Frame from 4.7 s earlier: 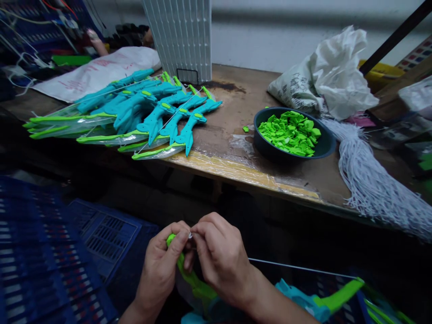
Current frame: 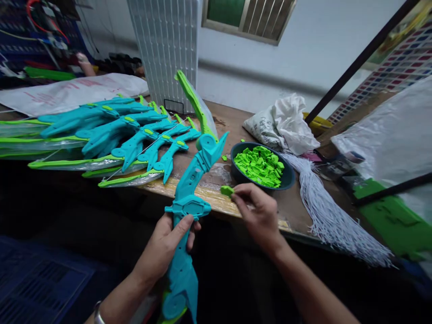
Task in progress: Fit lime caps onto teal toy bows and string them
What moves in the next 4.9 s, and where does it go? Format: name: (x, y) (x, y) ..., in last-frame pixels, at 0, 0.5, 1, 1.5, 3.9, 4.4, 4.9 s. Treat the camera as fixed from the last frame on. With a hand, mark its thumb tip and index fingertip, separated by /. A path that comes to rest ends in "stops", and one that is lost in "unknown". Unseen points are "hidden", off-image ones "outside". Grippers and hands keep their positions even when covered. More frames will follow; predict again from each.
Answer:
teal toy bow with lime limbs: (187, 209) (196, 230) (200, 237) (201, 249) hidden hidden (157, 242)
lime plastic cap: (227, 191) (204, 232) (209, 239) (209, 253) hidden hidden hidden
left hand: (193, 213)/(194, 222) (206, 234)/(203, 247) (212, 244)/(208, 253) (207, 252)/(202, 265) unknown
right hand: (236, 192)/(234, 193) (213, 255)/(204, 245) (217, 253)/(208, 243) (206, 260)/(209, 241) (173, 265)/(159, 267) (165, 279)/(154, 261) outside/(156, 253)

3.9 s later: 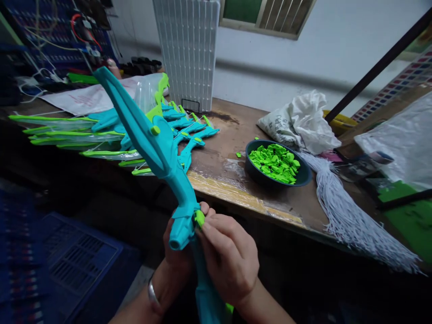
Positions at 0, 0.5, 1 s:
right hand: (203, 232)/(198, 227) (199, 240)/(194, 223) (172, 263)/(196, 216)

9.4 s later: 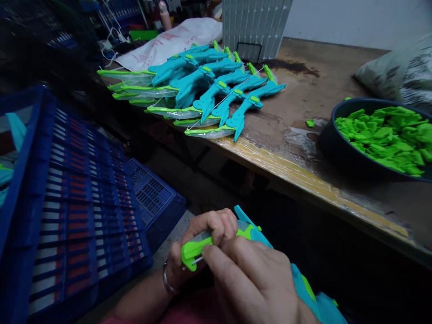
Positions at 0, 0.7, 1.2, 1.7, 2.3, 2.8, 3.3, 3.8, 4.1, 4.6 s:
teal toy bow with lime limbs: (294, 274) (317, 315) (267, 297) (266, 292) (266, 289) (254, 287) (261, 289) (260, 291) (260, 292) (265, 299)
white bow string: (198, 260) (343, 307) (394, 316) (341, 278) (324, 268) (333, 279) (324, 271) (316, 270) (317, 271) (325, 279)
left hand: (165, 251)/(213, 246) (198, 226)/(223, 235) (214, 210)/(224, 200) (225, 214)/(224, 227) (222, 215)/(227, 219) (227, 215)/(226, 222) (226, 215)/(229, 225) (227, 215)/(224, 228) stops
right hand: (214, 258)/(203, 260) (216, 237)/(210, 224) (272, 199)/(256, 198) (233, 238)/(230, 248) (233, 212)/(233, 222) (239, 220)/(230, 225) (238, 212)/(232, 219) (242, 219)/(235, 228) (248, 221)/(241, 232) (233, 224)/(226, 224)

